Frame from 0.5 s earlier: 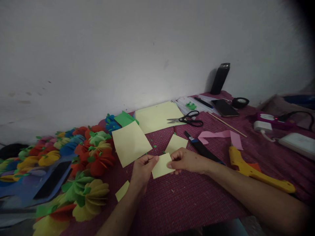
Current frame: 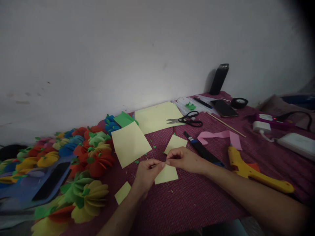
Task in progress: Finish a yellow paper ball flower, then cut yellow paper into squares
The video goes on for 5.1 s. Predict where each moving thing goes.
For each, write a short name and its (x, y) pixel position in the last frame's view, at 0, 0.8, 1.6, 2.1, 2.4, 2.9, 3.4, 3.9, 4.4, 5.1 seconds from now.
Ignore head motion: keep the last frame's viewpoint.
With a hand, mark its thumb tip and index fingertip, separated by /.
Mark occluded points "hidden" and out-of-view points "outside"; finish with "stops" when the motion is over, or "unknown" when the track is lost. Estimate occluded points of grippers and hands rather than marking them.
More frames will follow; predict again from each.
small folded yellow paper square: (166, 173) (162, 174) (169, 172) (168, 170) (171, 173) (163, 169) (170, 175) (168, 155) (167, 157) (163, 159)
left hand: (165, 163)/(165, 167) (162, 164)/(163, 170) (162, 164)/(162, 169) (160, 160)/(162, 163) (165, 164)/(166, 172) (158, 161)/(158, 167) (163, 164)/(163, 173) (162, 161)/(165, 163) (163, 164)/(165, 165) (158, 158)/(158, 166)
right hand: (166, 162)/(168, 165) (172, 158)/(174, 162) (172, 160)/(174, 163) (171, 158)/(174, 161) (169, 164)/(169, 166) (174, 157)/(176, 160) (170, 165)/(171, 168) (171, 147)/(172, 151) (170, 149)/(172, 153) (169, 160)/(171, 164)

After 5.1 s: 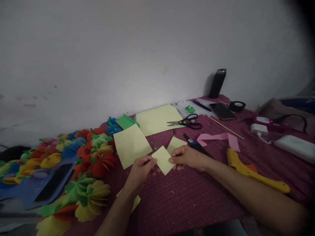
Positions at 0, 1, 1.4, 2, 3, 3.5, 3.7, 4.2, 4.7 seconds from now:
small folded yellow paper square: (163, 160) (167, 185) (157, 182) (160, 193) (160, 192) (159, 191) (156, 196) (143, 206) (138, 184)
left hand: (159, 158)/(158, 166) (173, 179)/(171, 180) (161, 168)/(158, 175) (161, 182)/(163, 178) (153, 224)/(164, 207) (155, 229)/(167, 212) (146, 209)/(140, 192) (138, 188)/(135, 196) (112, 190)/(119, 183)
right hand: (169, 160)/(172, 164) (173, 190)/(179, 194) (168, 190)/(173, 200) (202, 173)/(197, 163) (168, 186)/(164, 182) (157, 189)/(158, 189) (157, 195)/(165, 196) (158, 206)/(161, 209) (143, 182)/(146, 184)

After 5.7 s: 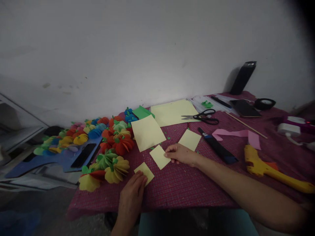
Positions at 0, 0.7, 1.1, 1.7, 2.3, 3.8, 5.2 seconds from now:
small folded yellow paper square: (160, 157) (157, 157) (144, 170) (141, 175) (140, 176) (162, 169) (163, 157)
left hand: (145, 180)/(147, 177) (145, 180)/(145, 175) (136, 190)/(138, 184) (139, 190)/(144, 183) (139, 189)/(146, 181) (154, 156)/(153, 160) (191, 159)/(190, 149)
right hand: (164, 155)/(167, 158) (163, 156)/(165, 157) (150, 167)/(152, 169) (150, 173)/(149, 178) (146, 165)/(144, 163) (166, 162)/(166, 166) (193, 132)/(189, 131)

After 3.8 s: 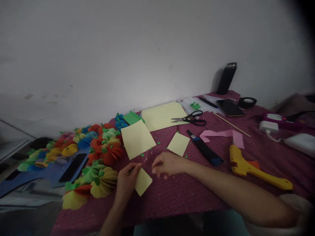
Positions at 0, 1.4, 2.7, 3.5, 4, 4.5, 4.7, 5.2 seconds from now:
small folded yellow paper square: (143, 182) (138, 172) stops
small yellow paper sheet: (179, 144) (178, 144) (162, 146) stops
left hand: (142, 164)/(142, 168) (179, 164)/(178, 154) (157, 143)/(159, 140) (156, 142)/(152, 136) (157, 141)/(154, 137) stops
right hand: (153, 170)/(154, 174) (181, 135)/(178, 135) (165, 139)/(162, 141) (162, 141)/(167, 146) (162, 141)/(169, 146) stops

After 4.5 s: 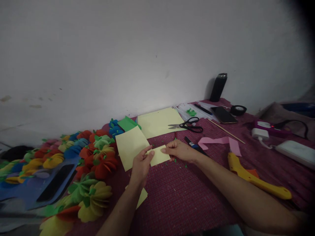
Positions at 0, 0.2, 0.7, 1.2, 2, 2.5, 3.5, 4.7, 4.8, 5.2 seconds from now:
small yellow paper sheet: (159, 155) (159, 156) (160, 156) (159, 156) (157, 158) (160, 161) (163, 161) (154, 157) (155, 157) (159, 148)
left hand: (155, 151)/(153, 146) (155, 151)/(153, 147) (156, 152)/(154, 147) (157, 152)/(153, 147) (158, 152)/(160, 152) (158, 154)/(161, 157) (158, 154)/(163, 159) (152, 150)/(156, 153) (153, 150)/(156, 151) (136, 143)/(147, 148)
right hand: (162, 151)/(169, 158) (162, 150)/(169, 158) (162, 151)/(170, 158) (162, 152)/(169, 158) (160, 155)/(167, 160) (160, 154)/(162, 155) (163, 153)/(165, 156) (165, 146)/(167, 149) (163, 149)/(164, 153) (163, 149)/(163, 150)

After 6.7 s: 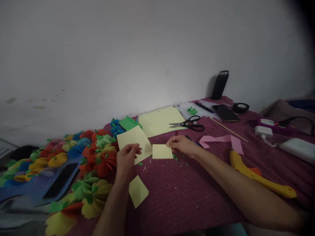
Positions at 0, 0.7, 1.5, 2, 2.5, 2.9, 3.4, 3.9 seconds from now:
small yellow paper sheet: (162, 151) (155, 163) (159, 163) (152, 157) (157, 148) (157, 150) (158, 150) (154, 147)
left hand: (140, 145)/(140, 148) (157, 154)/(155, 160) (156, 154)/(154, 159) (147, 149)/(148, 154) (154, 152)/(153, 150) (154, 153)/(154, 153) (158, 157)/(158, 150) (156, 153)/(156, 156)
right hand: (165, 146)/(167, 148) (157, 158)/(160, 160) (162, 158)/(164, 160) (161, 157)/(157, 154) (162, 148)/(169, 153) (162, 145)/(170, 152) (162, 147)/(170, 152) (159, 154)/(162, 157)

